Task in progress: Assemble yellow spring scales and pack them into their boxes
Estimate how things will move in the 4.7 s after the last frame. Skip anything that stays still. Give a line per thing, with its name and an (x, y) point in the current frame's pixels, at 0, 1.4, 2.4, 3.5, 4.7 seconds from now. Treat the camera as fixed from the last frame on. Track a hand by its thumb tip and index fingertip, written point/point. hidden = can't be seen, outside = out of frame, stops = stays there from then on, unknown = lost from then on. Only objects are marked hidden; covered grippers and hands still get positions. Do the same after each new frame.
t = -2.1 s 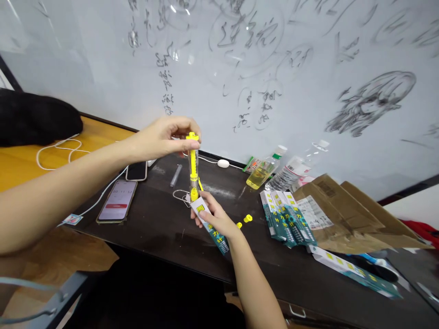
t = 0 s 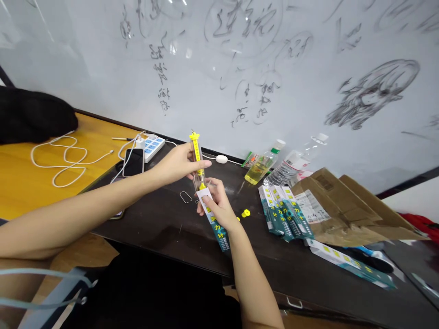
yellow spring scale: (198, 160) (209, 190) (210, 189) (204, 192) (215, 171)
teal and white slim box: (215, 222) (212, 219) (212, 217) (209, 218) (208, 190)
left hand: (213, 166)/(203, 164) (214, 179)/(217, 183) (213, 169)/(215, 171) (215, 181)/(214, 184) (205, 174)/(220, 168)
right hand: (203, 198)/(205, 182) (205, 201)/(215, 187) (205, 201)/(211, 187) (203, 205)/(201, 189) (205, 181)/(217, 169)

